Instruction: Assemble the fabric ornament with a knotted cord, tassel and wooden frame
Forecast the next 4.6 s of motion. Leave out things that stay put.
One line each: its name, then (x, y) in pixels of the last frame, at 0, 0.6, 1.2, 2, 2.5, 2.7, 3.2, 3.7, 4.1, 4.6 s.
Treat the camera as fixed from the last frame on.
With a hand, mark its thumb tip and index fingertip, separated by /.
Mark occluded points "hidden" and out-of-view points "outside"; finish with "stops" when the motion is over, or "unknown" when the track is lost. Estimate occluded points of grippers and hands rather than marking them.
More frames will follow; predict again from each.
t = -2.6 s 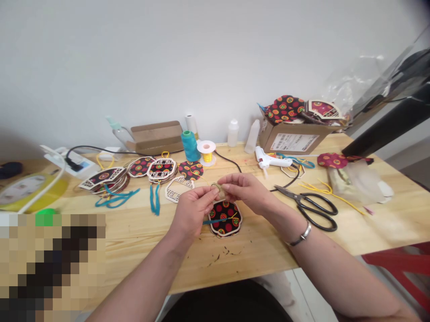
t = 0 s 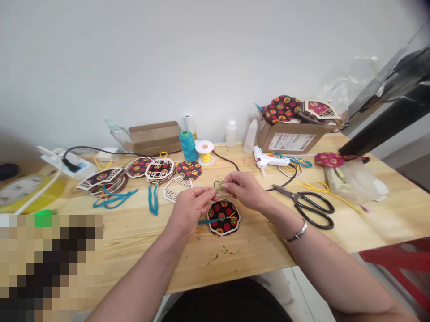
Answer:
left hand: (220, 189)/(219, 195) (221, 189)/(219, 195) (227, 194)/(226, 201) (223, 191)/(222, 187) (221, 190)/(220, 195) (218, 187)/(216, 187) (225, 193)/(222, 190) (222, 191)/(218, 197) (223, 193)/(223, 193) (222, 191)/(222, 195)

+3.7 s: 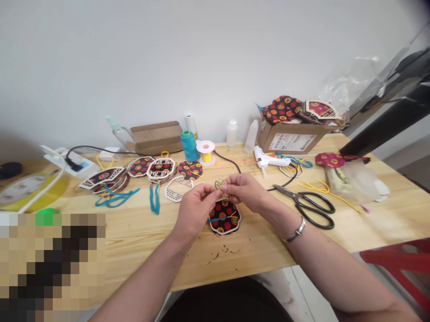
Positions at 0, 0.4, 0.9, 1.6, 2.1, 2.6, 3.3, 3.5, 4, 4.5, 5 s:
left hand: (223, 190)/(219, 196) (224, 192)/(224, 193) (223, 191)/(223, 194) (221, 192)/(222, 194) (223, 190)/(224, 192) (222, 191)/(223, 194) (216, 187)/(216, 190) (216, 186)/(215, 189) (216, 187)/(211, 190) (218, 188)/(216, 189) (225, 192)/(225, 195)
right hand: (219, 188)/(223, 192) (218, 188)/(223, 192) (218, 186)/(223, 191) (216, 187)/(222, 192) (218, 186)/(223, 192) (217, 186)/(222, 192) (222, 183)/(224, 186) (221, 183)/(224, 189) (217, 198)/(219, 201) (221, 178)/(223, 191) (219, 185)/(225, 191)

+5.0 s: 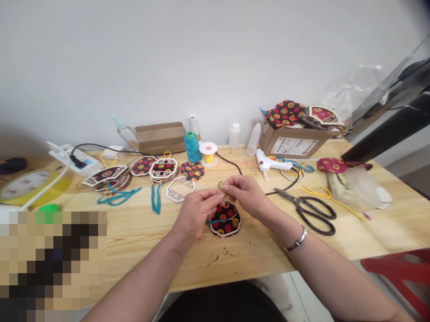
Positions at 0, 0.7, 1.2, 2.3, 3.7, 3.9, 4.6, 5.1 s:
left hand: (227, 194)/(227, 197) (225, 193)/(225, 195) (225, 193)/(226, 196) (223, 192)/(222, 194) (219, 193)/(221, 187) (221, 193)/(224, 190) (226, 196)/(226, 193) (227, 200)/(226, 199)

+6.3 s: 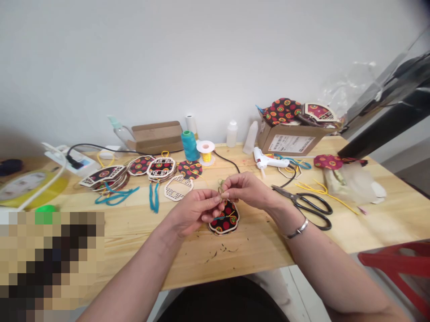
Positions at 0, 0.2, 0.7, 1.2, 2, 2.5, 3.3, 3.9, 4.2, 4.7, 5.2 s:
left hand: (227, 199)/(223, 205) (226, 200)/(223, 204) (227, 200)/(224, 203) (227, 197)/(222, 203) (222, 191)/(222, 198) (224, 195)/(222, 196) (220, 191)/(218, 193) (219, 190)/(217, 192) (219, 190)/(216, 191) (217, 190)/(214, 191) (215, 191)/(210, 193)
right hand: (220, 196)/(224, 197) (220, 196)/(224, 197) (222, 196)/(224, 197) (221, 194)/(225, 196) (220, 191)/(223, 191) (221, 192)/(223, 192) (221, 191)/(218, 190) (222, 190)/(224, 195) (218, 192)/(220, 196) (219, 195)/(216, 199) (217, 197)/(219, 203)

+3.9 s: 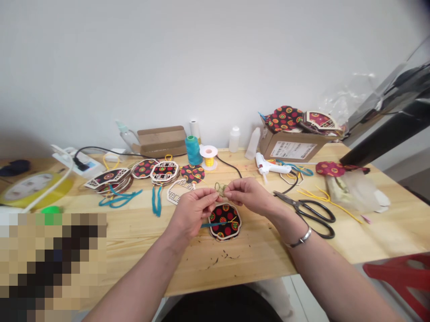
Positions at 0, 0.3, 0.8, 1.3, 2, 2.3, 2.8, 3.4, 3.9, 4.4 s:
left hand: (222, 195)/(220, 196) (222, 195)/(219, 195) (220, 195)/(216, 196) (218, 196)/(213, 198) (226, 197)/(225, 202) (228, 199)/(226, 208) (221, 194)/(218, 195) stops
right hand: (225, 195)/(226, 200) (221, 197)/(222, 201) (221, 199)/(219, 204) (220, 202)/(221, 208) (220, 189)/(224, 196) (222, 189)/(229, 195) (220, 190)/(225, 200) (218, 195)/(219, 202) (221, 190)/(229, 200) (220, 194)/(225, 202)

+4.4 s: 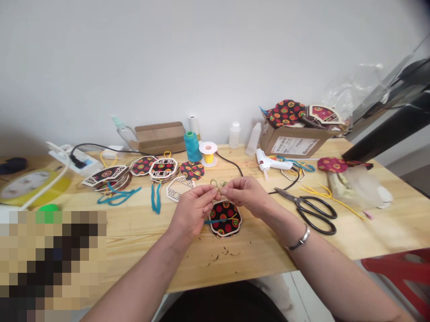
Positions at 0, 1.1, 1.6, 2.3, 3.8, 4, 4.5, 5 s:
left hand: (222, 189)/(219, 191) (222, 189)/(219, 191) (224, 192)/(223, 196) (228, 195)/(227, 202) (226, 194)/(224, 201) (226, 194)/(224, 202) (226, 194)/(225, 198) (227, 195)/(224, 203)
right hand: (220, 191)/(225, 199) (222, 191)/(227, 196) (222, 184)/(223, 191) (221, 186)/(228, 192) (220, 195)/(221, 190) (223, 192)/(222, 188) (221, 193)/(221, 191) (223, 193)/(227, 196)

